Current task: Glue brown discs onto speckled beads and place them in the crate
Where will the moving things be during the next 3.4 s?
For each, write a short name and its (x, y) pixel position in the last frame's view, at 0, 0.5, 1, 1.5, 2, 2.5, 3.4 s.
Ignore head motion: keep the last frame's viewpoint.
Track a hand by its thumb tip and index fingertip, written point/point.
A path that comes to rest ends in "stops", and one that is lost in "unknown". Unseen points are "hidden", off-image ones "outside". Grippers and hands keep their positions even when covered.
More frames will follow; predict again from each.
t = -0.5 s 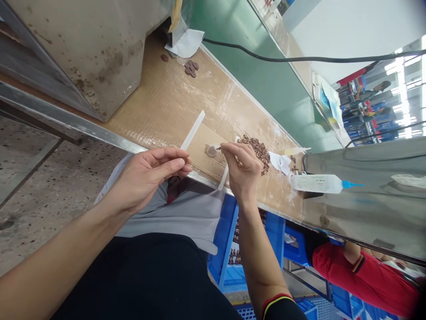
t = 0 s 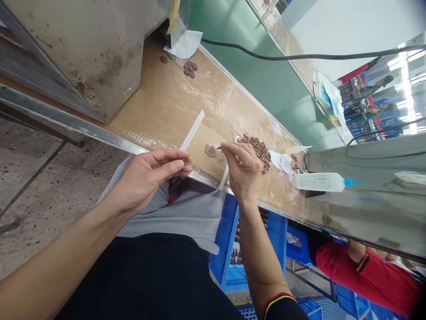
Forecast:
speckled bead: (219, 148) (244, 152) (216, 171) (215, 171) (213, 174) (214, 176) (218, 175)
brown disc: hidden (193, 164) (204, 172) (205, 173) (204, 175) (205, 177) (214, 176)
left hand: (189, 161)/(188, 156) (196, 163)/(196, 158) (205, 172)/(200, 165) (208, 173)/(201, 168) (206, 176)/(200, 171) (207, 176)/(201, 171) (216, 175)/(210, 172)
right hand: (228, 148)/(220, 147) (249, 154)/(249, 150) (222, 171)/(222, 166) (220, 172)/(221, 167) (218, 173)/(219, 170) (219, 178)/(220, 174) (222, 180)/(222, 176)

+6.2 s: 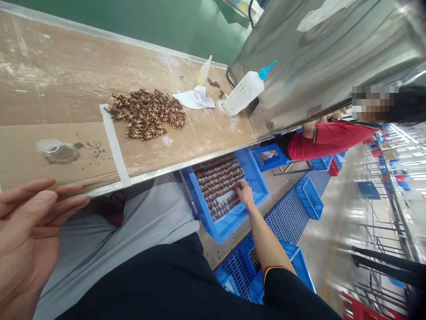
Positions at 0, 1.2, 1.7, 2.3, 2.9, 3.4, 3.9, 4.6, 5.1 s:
speckled bead: hidden hidden hidden (48, 209) (6, 240) (12, 247) (84, 210) (7, 162) (7, 164)
brown disc: hidden hidden hidden hidden (9, 245) (29, 249) hidden hidden hidden

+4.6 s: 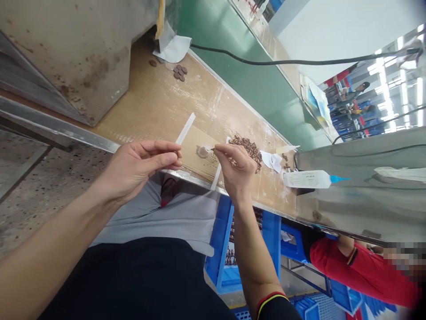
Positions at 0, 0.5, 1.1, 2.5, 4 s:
speckled bead: (213, 149) (209, 149) (209, 148) (208, 170) (208, 175)
left hand: (181, 156)/(179, 149) (182, 156)/(179, 149) (183, 157)/(179, 150) (200, 172)/(194, 171) (205, 173)/(197, 171)
right hand: (220, 150)/(215, 150) (217, 148)/(209, 149) (217, 148)/(209, 150) (211, 172)/(214, 167) (213, 178)/(213, 175)

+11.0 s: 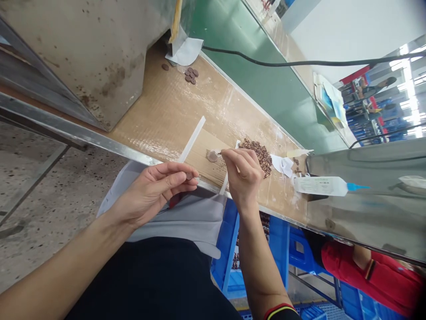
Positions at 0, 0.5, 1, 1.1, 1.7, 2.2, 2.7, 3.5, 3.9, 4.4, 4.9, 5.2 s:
speckled bead: (220, 154) (225, 152) (230, 167) (223, 172) (220, 173) (215, 173) (233, 154) (228, 152) (215, 175) (210, 180) stops
brown disc: (188, 176) (189, 174) (202, 174) (203, 175) (205, 177) (201, 178) (196, 173) (196, 176) (201, 180) (202, 183) stops
left hand: (190, 174)/(192, 170) (190, 174)/(192, 167) (202, 174)/(203, 168) (203, 175)/(204, 168) (206, 178)/(207, 172) (203, 176)/(203, 171) (196, 170)/(194, 169) (197, 173)/(196, 173) (202, 178)/(200, 176) (203, 182)/(199, 177) stops
right hand: (228, 155)/(219, 153) (234, 154)/(227, 153) (233, 171)/(237, 165) (227, 173)/(232, 168) (226, 172)/(228, 169) (220, 175)/(223, 171) (238, 158)/(234, 155) (236, 155)/(230, 152) (219, 178)/(221, 174) (216, 181)/(217, 176) (216, 185)/(216, 182) (215, 186)/(215, 184)

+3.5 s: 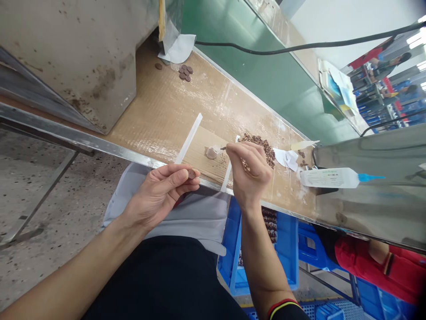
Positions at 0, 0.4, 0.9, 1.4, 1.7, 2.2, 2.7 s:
speckled bead: (224, 148) (209, 172) (205, 177) (204, 179) (203, 180) (208, 179) (272, 181)
brown disc: (192, 174) (196, 178) (197, 181) (197, 181) (198, 182) (203, 181) (269, 180)
left hand: (192, 171)/(191, 171) (196, 176)/(195, 174) (197, 179)/(194, 175) (199, 180)/(194, 176) (199, 180)/(194, 175) (205, 179)/(199, 176) (205, 171)/(205, 169)
right hand: (232, 150)/(225, 148) (214, 175)/(216, 170) (211, 177)/(212, 172) (211, 182)/(210, 179) (211, 183)/(208, 181) (216, 183)/(212, 182) (274, 184)/(271, 180)

